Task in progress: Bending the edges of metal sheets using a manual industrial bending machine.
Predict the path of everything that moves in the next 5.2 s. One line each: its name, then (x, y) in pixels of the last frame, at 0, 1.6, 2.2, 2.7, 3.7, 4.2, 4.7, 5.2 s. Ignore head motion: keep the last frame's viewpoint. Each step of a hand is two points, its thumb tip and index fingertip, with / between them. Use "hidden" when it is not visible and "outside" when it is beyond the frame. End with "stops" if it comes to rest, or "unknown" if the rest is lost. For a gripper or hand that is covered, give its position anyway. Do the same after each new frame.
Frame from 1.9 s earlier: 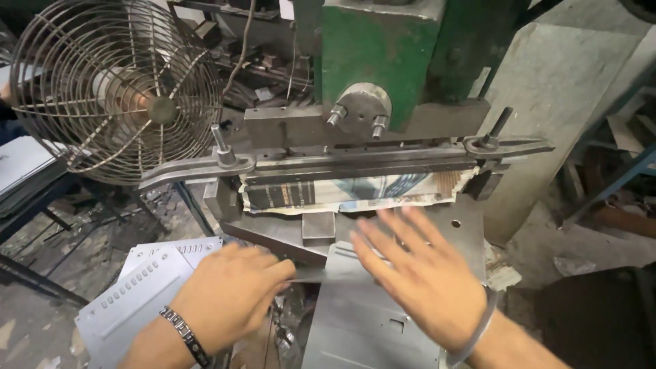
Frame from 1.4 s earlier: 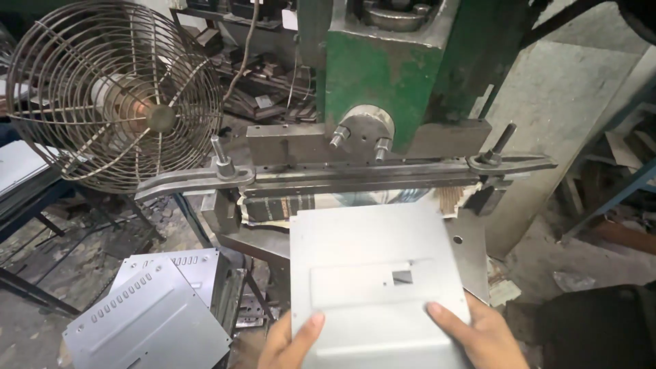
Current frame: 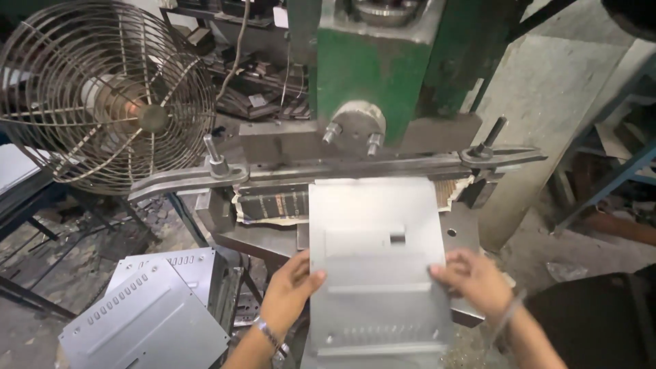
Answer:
grey metal sheet with vent slots: (377, 264) (369, 335) stops
grey metal sheet with vent slots: (146, 326) hidden (369, 231) (375, 232) (354, 283) (371, 229) (373, 228) (369, 243)
right hand: (435, 270)/(444, 259) (393, 327)/(385, 321) (420, 219)/(416, 223) (420, 220)/(416, 224) (403, 276)/(406, 270) (419, 213)/(416, 218) (418, 210)/(414, 217) (423, 245)/(423, 247)

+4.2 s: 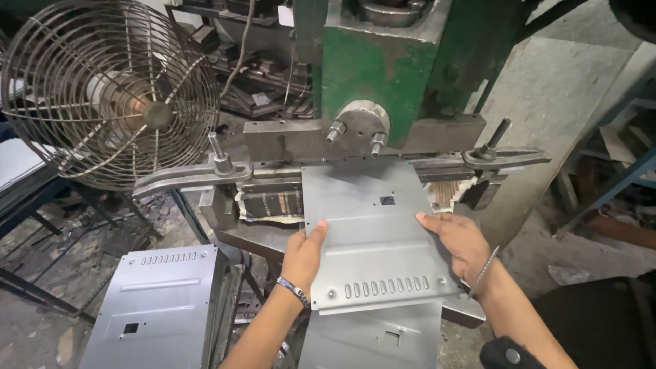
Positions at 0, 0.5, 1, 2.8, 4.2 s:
grey metal sheet with vent slots: (374, 234) (376, 233) (371, 248) (375, 331) (375, 331)
grey metal sheet with vent slots: (156, 307) (156, 307) (156, 307) (142, 331) (385, 241)
left hand: (322, 223)/(334, 228) (322, 222)/(331, 227) (316, 258)/(316, 245) (58, 343)/(65, 328) (330, 212)/(335, 216)
right hand: (421, 217)/(417, 223) (420, 215)/(416, 221) (425, 250)/(424, 252) (388, 335)/(379, 334) (433, 219)/(434, 226)

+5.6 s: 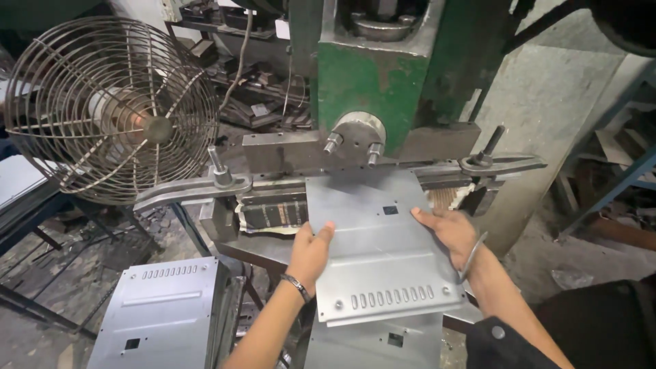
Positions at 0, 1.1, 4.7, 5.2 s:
grey metal sheet with vent slots: (381, 244) (382, 245) (369, 344) (369, 344)
grey metal sheet with vent slots: (159, 316) (159, 316) (158, 335) (161, 339)
left hand: (330, 224)/(332, 225) (323, 231)/(326, 235) outside unknown

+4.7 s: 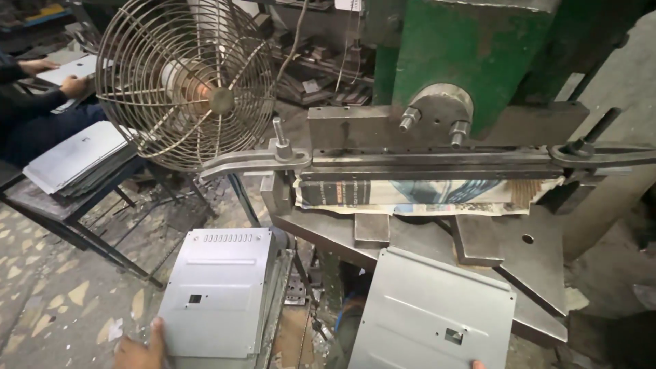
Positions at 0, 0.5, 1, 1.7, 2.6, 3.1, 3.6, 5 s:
grey metal sheet with vent slots: (215, 294) (219, 299) (223, 305) (467, 236) (469, 242) (428, 283) (465, 231) (447, 270)

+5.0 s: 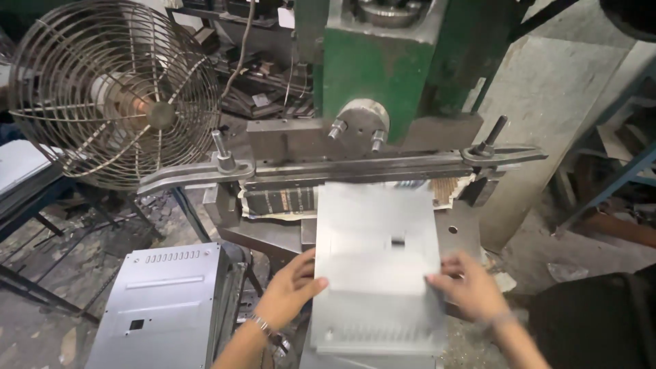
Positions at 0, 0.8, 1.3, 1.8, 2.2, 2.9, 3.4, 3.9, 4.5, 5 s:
grey metal sheet with vent slots: (377, 266) (368, 310) stops
grey metal sheet with vent slots: (161, 307) (161, 307) (144, 319) (121, 333) (152, 321) (133, 315) (121, 312) (121, 330) (117, 309) (90, 274)
left hand: (322, 276)/(316, 248) (129, 325)/(84, 338) unknown
right hand: (430, 276)/(444, 266) (383, 336)/(401, 297) (385, 335)/(402, 298) (384, 333)/(402, 296) (392, 345)/(401, 297) (393, 344)/(404, 298) (393, 339)/(406, 301) (390, 341)/(405, 304) (392, 336)/(407, 303) (391, 344)/(405, 304)

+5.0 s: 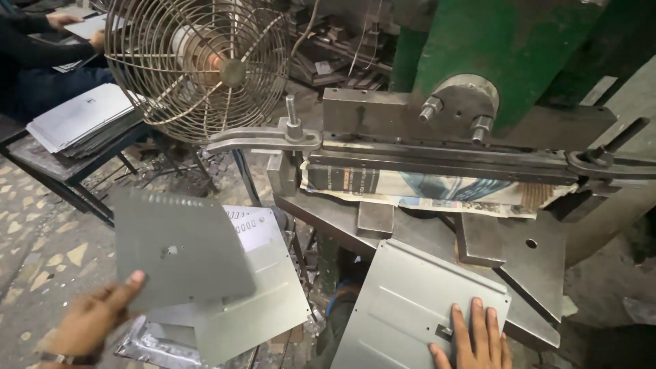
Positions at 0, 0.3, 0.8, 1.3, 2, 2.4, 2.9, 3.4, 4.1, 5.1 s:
grey metal sheet with vent slots: (182, 249) (216, 264) (208, 282) (130, 308) (373, 271) (455, 224) (452, 229) (450, 259) (445, 227) (424, 284)
left hand: (136, 284)/(139, 294) (174, 287)/(138, 271) (224, 286)/(193, 270) (88, 327)/(59, 344) (321, 242)/(327, 241) (403, 187)/(406, 197) (404, 188)/(406, 196) (409, 291)/(408, 270) (389, 203)/(380, 201) (333, 244)/(316, 227)
right hand: (432, 347)/(457, 310) (433, 345)/(456, 309) (432, 343)/(456, 308) (429, 344)/(453, 307) (468, 255)/(444, 261) (505, 205)/(500, 213) (505, 206)/(500, 212) (487, 233)/(523, 182) (499, 207)/(489, 212) (509, 272)/(516, 269)

